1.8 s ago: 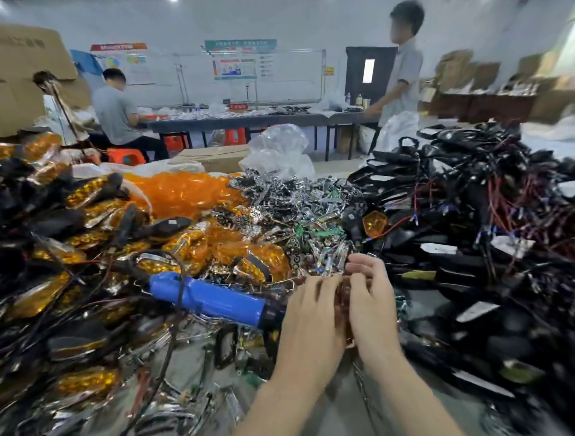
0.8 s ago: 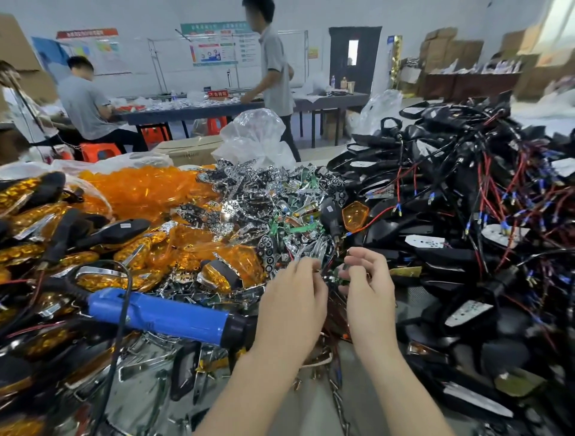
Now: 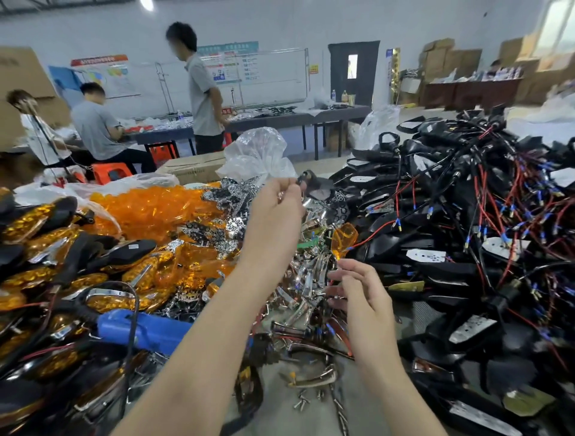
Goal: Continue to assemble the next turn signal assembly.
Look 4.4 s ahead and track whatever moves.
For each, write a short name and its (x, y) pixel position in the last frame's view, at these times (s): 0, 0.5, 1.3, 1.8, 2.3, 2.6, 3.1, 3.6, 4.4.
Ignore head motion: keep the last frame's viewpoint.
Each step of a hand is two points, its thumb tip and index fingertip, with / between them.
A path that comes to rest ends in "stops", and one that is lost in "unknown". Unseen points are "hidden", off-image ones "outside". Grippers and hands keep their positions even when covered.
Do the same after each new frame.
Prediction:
black turn signal housing with LED board and wires: (317, 187) (347, 274) (334, 289) (370, 282) (380, 281) (334, 290) (341, 293) (341, 297) (337, 298)
left hand: (297, 184)/(310, 184) (270, 302)/(286, 314) (261, 326)/(258, 335) (237, 320)/(235, 333) (193, 308)/(198, 315) (253, 324)/(258, 309) (302, 355)/(305, 357) (304, 363)/(303, 362) (297, 353)/(304, 362)
right hand: (346, 279)/(334, 264) (329, 275)/(316, 266) (336, 274)/(324, 278) (374, 266)/(367, 272) (384, 264)/(375, 269) (329, 274)/(316, 277) (341, 276)/(335, 269) (345, 274)/(332, 268) (344, 270)/(328, 274)

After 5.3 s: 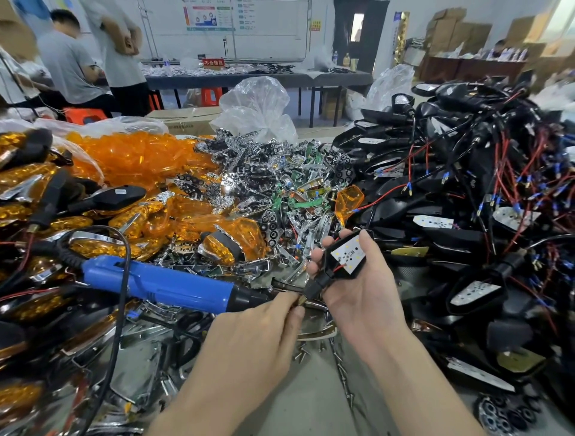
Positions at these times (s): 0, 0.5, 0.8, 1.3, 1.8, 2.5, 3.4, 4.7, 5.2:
chrome multi-hole reflector: (270, 227) (270, 227) (270, 227) (270, 227) (270, 227) (270, 227) (270, 227) hidden (250, 239)
left hand: (300, 309)/(298, 310) (295, 313)/(289, 322) (295, 313)/(285, 333) (295, 311)/(285, 329) (295, 314)/(288, 326) (297, 308)/(293, 318) (290, 294)/(289, 312) (272, 215)/(270, 204) (245, 232)/(246, 223)
right hand: (355, 229)/(337, 235) (353, 229)/(337, 235) (354, 228)/(337, 234) (354, 229)/(337, 235) (355, 229)/(339, 234) (359, 229)/(345, 232) (363, 230)/(351, 233) (360, 236)/(350, 240) (358, 233)/(347, 238)

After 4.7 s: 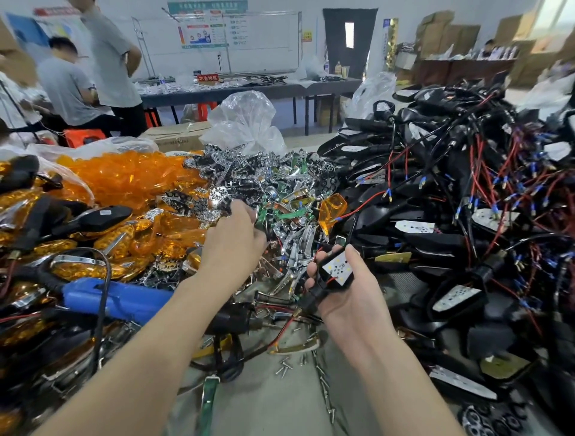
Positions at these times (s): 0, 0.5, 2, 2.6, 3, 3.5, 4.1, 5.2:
black turn signal housing with LED board and wires: (334, 271) (332, 269) (328, 267) (346, 266) (339, 268) (339, 266) (333, 264) (334, 261)
chrome multi-hole reflector: hidden (226, 254) (292, 283) (289, 326) (285, 324) (289, 320) (244, 284) (291, 289)
left hand: (255, 228)/(252, 217) (220, 248)/(222, 238) (315, 299)/(296, 256) (309, 311)/(295, 305) (292, 311)/(288, 305) (294, 321)/(288, 308) (256, 283)/(270, 279) (317, 301)/(280, 241)
right hand: (341, 245)/(330, 249) (338, 242)/(326, 248) (336, 240)/(322, 244) (357, 239)/(345, 243) (351, 242)/(333, 246) (349, 242)/(327, 240) (339, 236)/(326, 239) (334, 236)/(322, 243)

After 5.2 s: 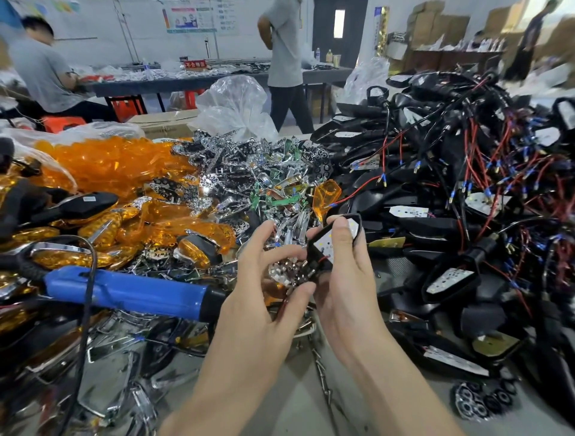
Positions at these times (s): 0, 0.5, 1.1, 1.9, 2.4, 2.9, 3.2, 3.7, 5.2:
black turn signal housing with LED board and wires: (331, 245) (328, 244) (320, 244) (314, 253) (315, 253) (315, 253) (316, 252) (312, 257) (310, 257)
chrome multi-hole reflector: (287, 272) (285, 264) (292, 254) (306, 248) (309, 247) (310, 247) (311, 246) (309, 251) (308, 250)
left hand: (314, 283)/(276, 223) (312, 286)/(282, 224) (317, 276)/(285, 220) (316, 270)/(294, 224) (319, 269)/(297, 228) (320, 265)/(298, 229) (319, 267)/(298, 228) (322, 274)/(302, 235) (293, 268)/(300, 242)
right hand: (331, 219)/(318, 226) (328, 219)/(317, 225) (323, 220)/(314, 216) (321, 223)/(298, 223) (330, 224)/(285, 233) (330, 224)/(291, 225) (331, 224)/(289, 226) (331, 223)/(295, 230) (325, 221)/(294, 230)

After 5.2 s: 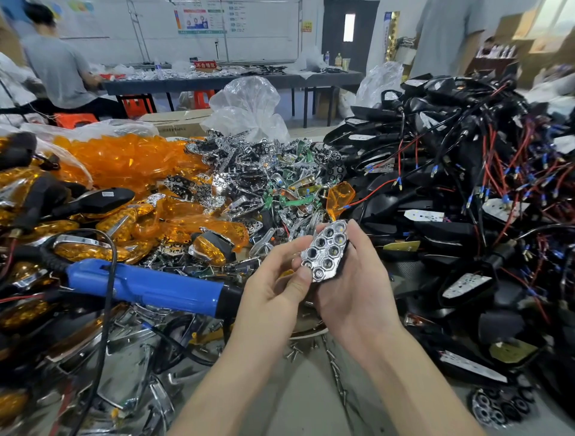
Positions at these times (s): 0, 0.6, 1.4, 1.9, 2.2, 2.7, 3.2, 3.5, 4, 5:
black turn signal housing with LED board and wires: (327, 257) (326, 254) (347, 251) (375, 242) (376, 244) (371, 242) stops
chrome multi-hole reflector: (325, 251) (322, 249) (348, 246) (382, 236) (382, 238) (376, 237) stops
left hand: (310, 268)/(319, 242) (309, 266)/(317, 242) (327, 277)/(329, 233) (324, 293)/(330, 283) (324, 295)/(325, 299) (323, 297)/(323, 300) (320, 294)/(319, 295) (317, 291)/(321, 299) (316, 293)/(317, 308) (315, 292)/(316, 306)
right hand: (343, 223)/(312, 230) (350, 222)/(308, 225) (361, 215)/(334, 223) (395, 211)/(371, 214) (397, 212)/(371, 214) (394, 211)/(366, 213) (395, 209)/(366, 212) (391, 210)/(362, 214) (395, 210)/(367, 213) (371, 219)/(368, 208)

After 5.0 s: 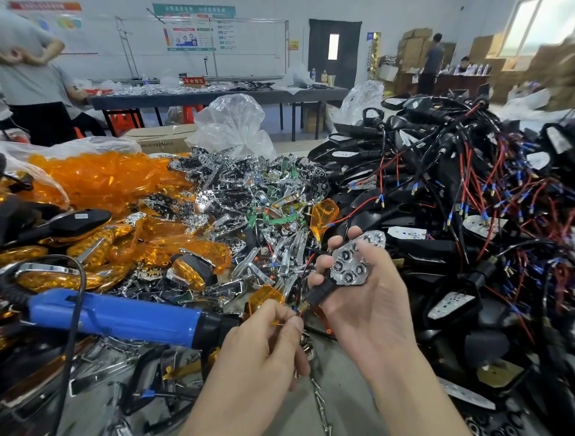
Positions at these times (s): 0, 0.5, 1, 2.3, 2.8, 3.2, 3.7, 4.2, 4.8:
black turn signal housing with LED board and wires: (350, 263) (349, 262) (313, 272) (318, 272) (316, 270) (313, 271) stops
chrome multi-hole reflector: (356, 258) (354, 257) (315, 268) (321, 268) (320, 266) (315, 267) stops
left hand: (297, 318)/(298, 333) (298, 313)/(301, 321) (295, 296)/(304, 292) (294, 294)/(301, 290) (289, 294)/(299, 294) (286, 287)/(298, 298) (289, 292)/(299, 298) (289, 291)/(299, 297) (289, 291)/(298, 307)
right hand: (352, 241)/(349, 229) (326, 261)/(343, 225) (292, 278)/(296, 246) (296, 276)/(301, 244) (296, 272)/(299, 240) (315, 250)/(303, 243) (316, 262)/(302, 248) (316, 263)/(303, 244) (315, 262)/(299, 256)

